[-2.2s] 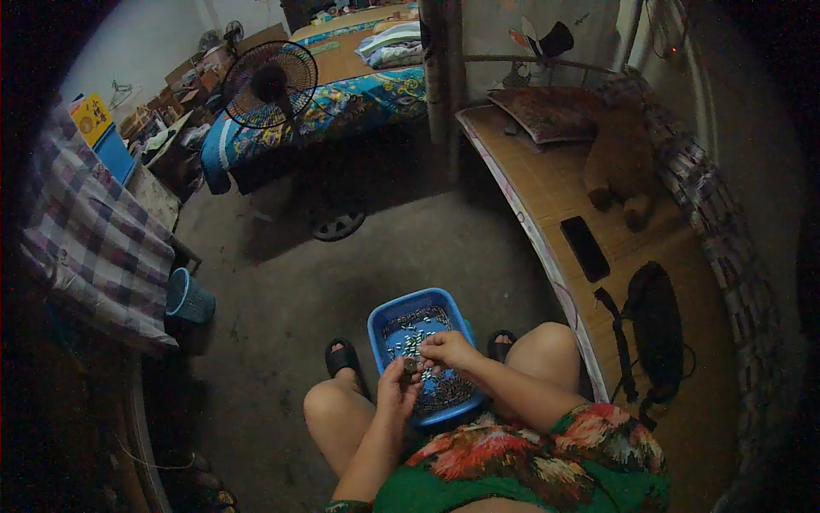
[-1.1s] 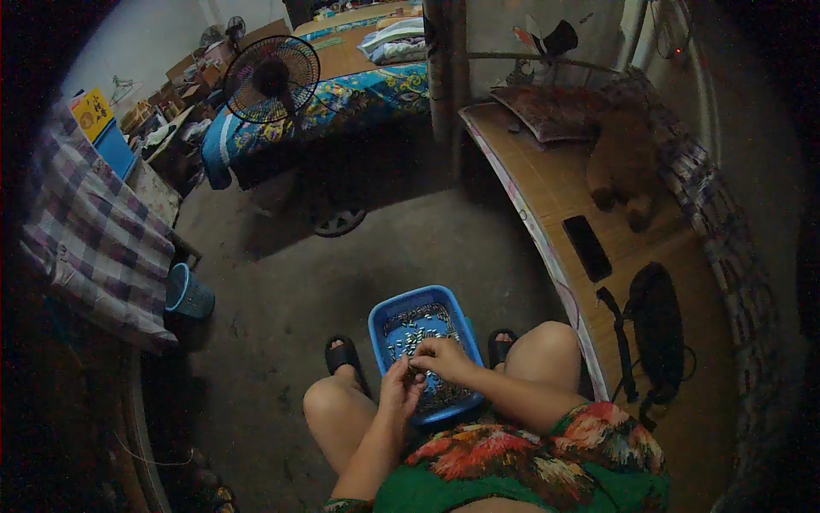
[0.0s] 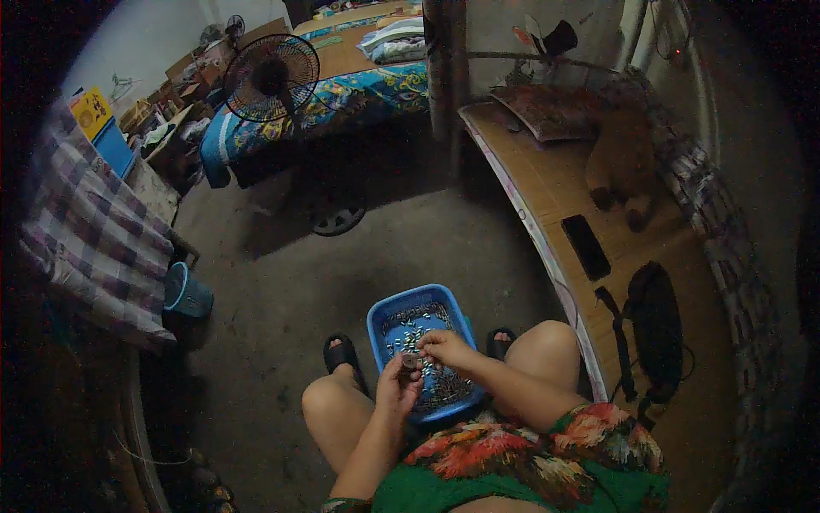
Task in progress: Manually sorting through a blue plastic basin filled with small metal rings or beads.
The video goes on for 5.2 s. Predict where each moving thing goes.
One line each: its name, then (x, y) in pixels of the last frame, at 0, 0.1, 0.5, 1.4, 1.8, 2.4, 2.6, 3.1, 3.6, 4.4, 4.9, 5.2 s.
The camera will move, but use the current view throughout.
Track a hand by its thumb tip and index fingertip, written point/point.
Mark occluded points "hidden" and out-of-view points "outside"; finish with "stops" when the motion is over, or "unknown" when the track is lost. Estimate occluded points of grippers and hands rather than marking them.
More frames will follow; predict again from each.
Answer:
right hand: (419, 350)/(418, 348) (421, 348)/(419, 346) (420, 350)/(416, 347) (421, 358)/(419, 353) (417, 361)/(421, 356) (417, 365)/(424, 357) (419, 354)/(425, 349) (425, 344)/(425, 344) (422, 353)/(422, 352) (420, 358)/(418, 354) (426, 358)/(429, 348) (442, 337)/(438, 332)

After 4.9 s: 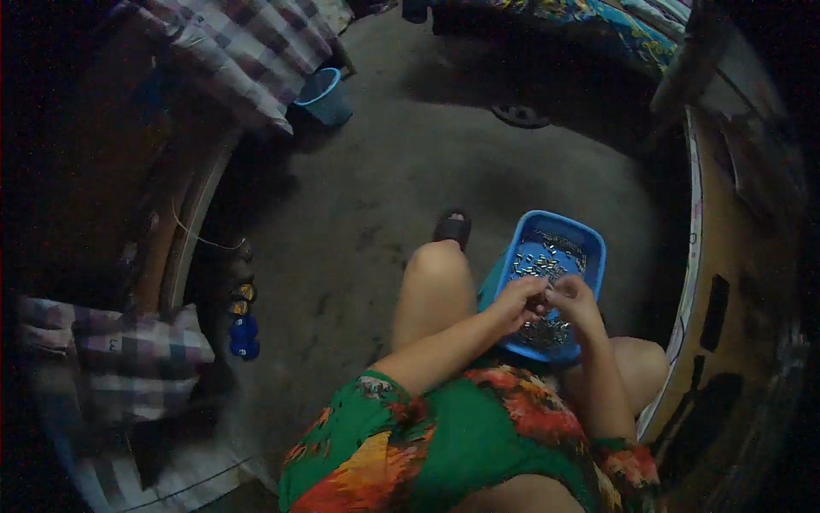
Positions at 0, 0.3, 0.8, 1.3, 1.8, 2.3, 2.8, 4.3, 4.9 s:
right hand: (550, 293)/(556, 286) (572, 285)/(571, 277) (569, 281)/(567, 279) (560, 285)/(560, 284) (558, 286)/(562, 288) (569, 281)/(568, 279) (570, 282)/(568, 279) (550, 291)/(550, 287) (563, 281)/(562, 274)

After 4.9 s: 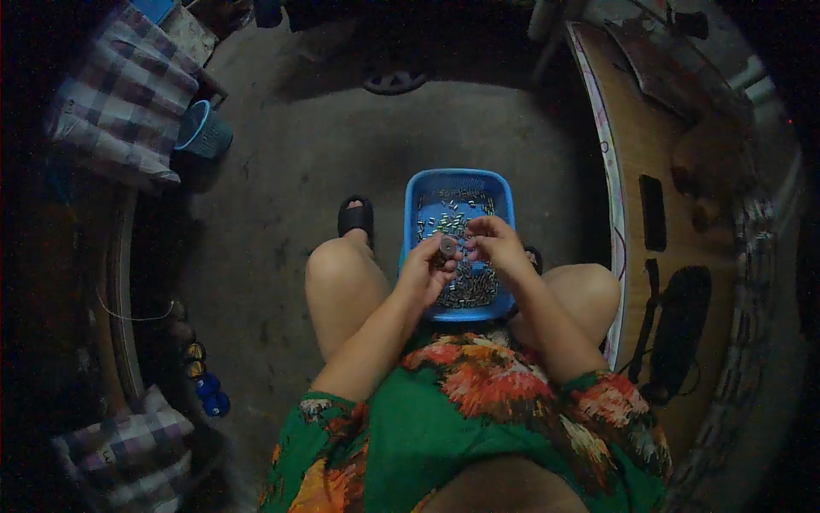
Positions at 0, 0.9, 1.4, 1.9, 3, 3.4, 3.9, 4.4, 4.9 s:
right hand: (472, 234)/(469, 227) (466, 239)/(465, 237) (459, 242)/(459, 242) (467, 241)/(467, 235) (480, 225)/(473, 230) (483, 224)/(473, 225) (469, 233)/(466, 232) (459, 243)/(458, 240) (459, 246)/(457, 243)

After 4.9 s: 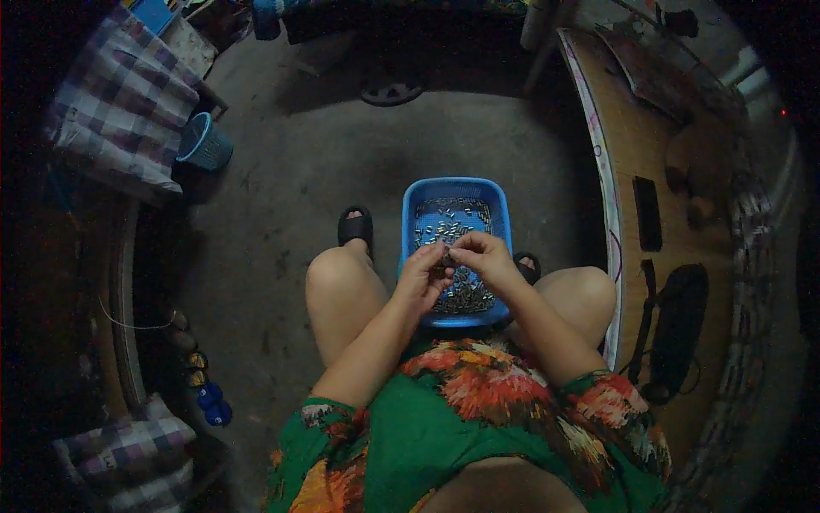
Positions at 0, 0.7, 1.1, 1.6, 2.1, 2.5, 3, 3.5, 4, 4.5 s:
left hand: (437, 243)/(446, 249) (440, 246)/(449, 249) (448, 246)/(451, 244) (471, 268)/(466, 252) (422, 238)/(439, 245) (422, 238)/(438, 246) (428, 239)/(441, 247) (436, 241)/(446, 252) (433, 240)/(447, 251) (427, 240)/(441, 250)
right hand: (455, 253)/(454, 250) (455, 253)/(455, 243) (463, 239)/(454, 244) (461, 241)/(445, 247) (464, 241)/(457, 246) (469, 238)/(457, 238) (462, 243)/(457, 242) (455, 251)/(451, 251) (459, 248)/(454, 247) (461, 246)/(454, 243)

